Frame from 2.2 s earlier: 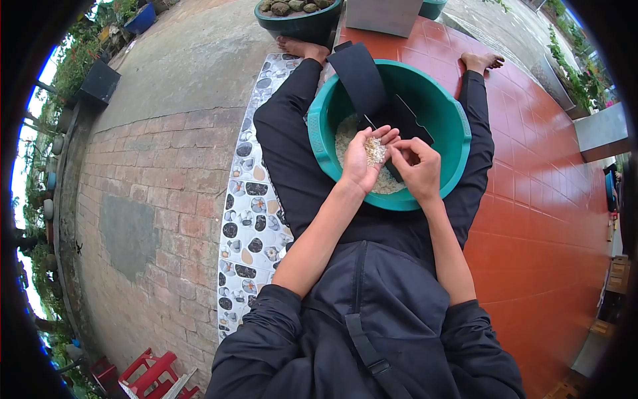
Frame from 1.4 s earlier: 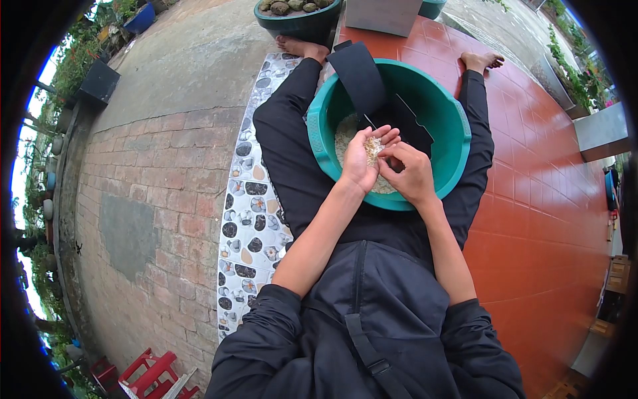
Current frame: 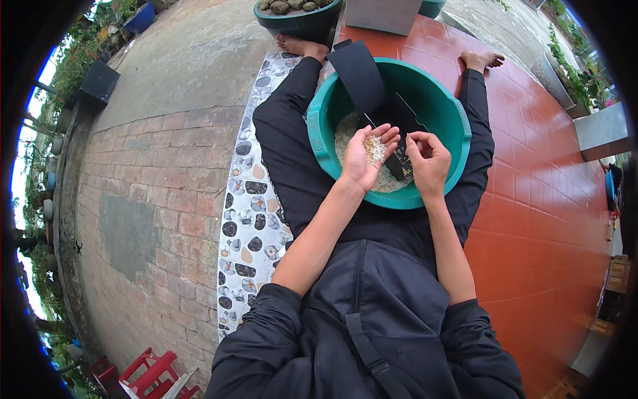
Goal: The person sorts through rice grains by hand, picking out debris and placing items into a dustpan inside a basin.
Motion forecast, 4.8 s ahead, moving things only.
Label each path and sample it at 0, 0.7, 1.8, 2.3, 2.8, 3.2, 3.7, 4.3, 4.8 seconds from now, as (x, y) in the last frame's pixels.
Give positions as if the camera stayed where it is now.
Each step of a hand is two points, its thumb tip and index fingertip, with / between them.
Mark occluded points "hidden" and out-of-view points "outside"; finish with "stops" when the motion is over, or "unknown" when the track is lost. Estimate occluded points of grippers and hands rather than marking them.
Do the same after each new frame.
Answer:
right hand: (408, 140)/(409, 138) (409, 141)/(410, 138) (386, 164)/(385, 157) (386, 164)/(386, 157) (391, 158)/(389, 154) (416, 137)/(414, 135) (413, 139)/(413, 138) (284, 286)/(281, 278) (277, 276)/(276, 264)

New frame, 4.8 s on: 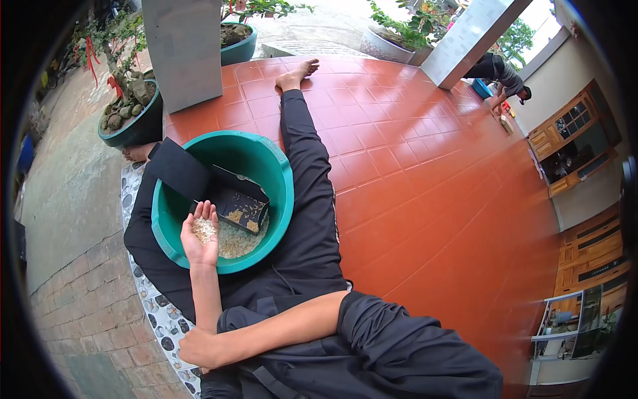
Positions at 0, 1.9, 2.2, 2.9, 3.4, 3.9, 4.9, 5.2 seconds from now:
right hand: (204, 364)/(198, 356) (198, 355)/(196, 352) (203, 356)/(200, 351) (204, 370)/(200, 347) (210, 360)/(202, 352) (202, 356)/(199, 351) (219, 220)/(217, 211) (216, 222)/(216, 216)

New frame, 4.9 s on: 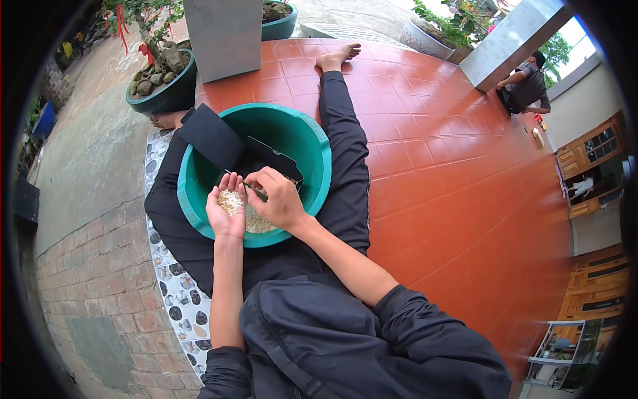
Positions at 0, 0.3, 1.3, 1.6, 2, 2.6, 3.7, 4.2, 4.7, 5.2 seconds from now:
right hand: (252, 192)/(252, 182) (249, 193)/(250, 187) (242, 208)/(241, 203) (240, 207)/(238, 201) (241, 207)/(238, 202) (241, 207)/(237, 200) (243, 205)/(238, 199) (244, 200)/(242, 194) (265, 169)/(264, 168) (255, 181)/(257, 180)

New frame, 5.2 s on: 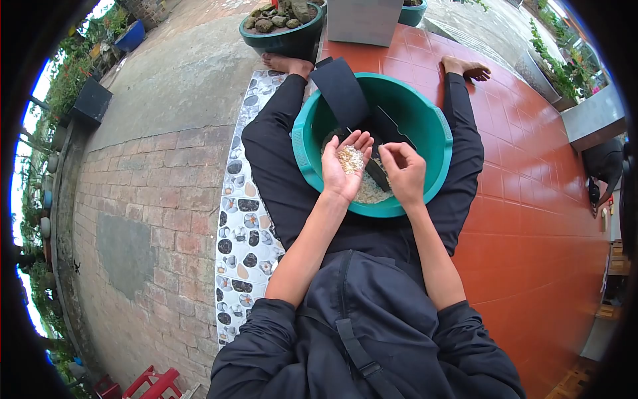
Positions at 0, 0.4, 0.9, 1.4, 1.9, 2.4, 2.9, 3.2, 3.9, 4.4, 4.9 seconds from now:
right hand: (383, 151)/(384, 151) (361, 176)/(362, 170) (364, 170)/(364, 163) (361, 174)/(362, 165) (362, 173)/(363, 165) (362, 174)/(363, 168) (366, 174)/(366, 168) (367, 174)/(368, 168) (393, 150)/(392, 149) (378, 176)/(383, 163) (383, 187)/(384, 185)

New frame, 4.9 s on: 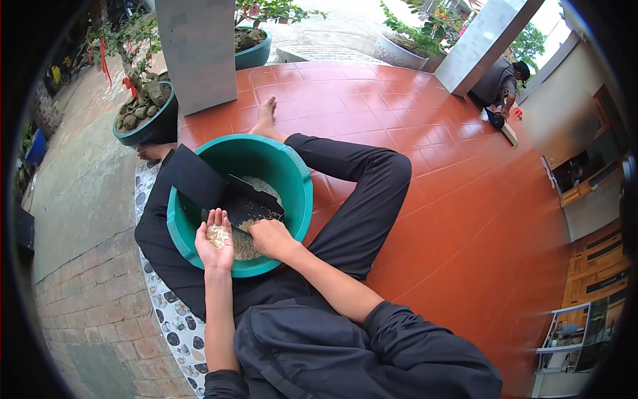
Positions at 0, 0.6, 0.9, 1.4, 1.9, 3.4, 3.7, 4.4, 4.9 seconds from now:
black box-like dustpan with flap: (228, 197) (230, 198) (227, 200) (228, 200) (222, 198) (207, 201) stops
left hand: (203, 222)/(213, 210) (202, 220)/(212, 208) (203, 221)/(213, 209) (204, 221)/(213, 210) (203, 221)/(214, 209) (204, 218)/(223, 203) (201, 220)/(217, 205) (194, 223)/(207, 206) (185, 227)/(202, 207)
right hand: (257, 238)/(258, 236) (254, 247)/(257, 239) (256, 247)/(257, 239) (254, 247)/(256, 239) (237, 245)/(236, 225) (222, 234)/(220, 230) (231, 223)/(229, 220) (221, 232)/(219, 228) (220, 241)/(217, 235)

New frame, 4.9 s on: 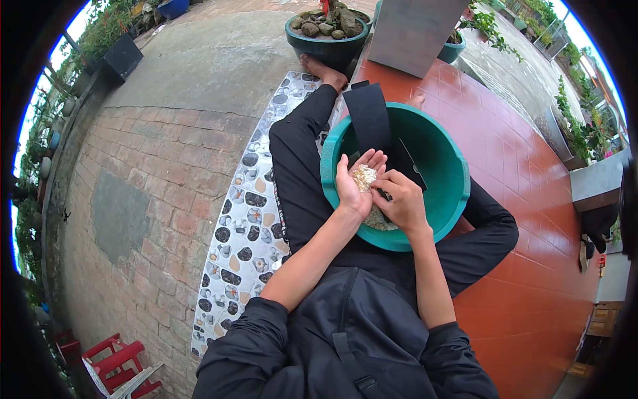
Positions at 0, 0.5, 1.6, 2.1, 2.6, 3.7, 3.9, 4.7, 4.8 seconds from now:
right hand: (376, 193)/(378, 185) (379, 196)/(381, 190) (413, 175)/(414, 176) (386, 190)/(387, 185) (379, 195)/(381, 190) (400, 184)/(403, 182) (405, 182)/(409, 182) (394, 185)/(396, 183) (393, 186)/(396, 183)

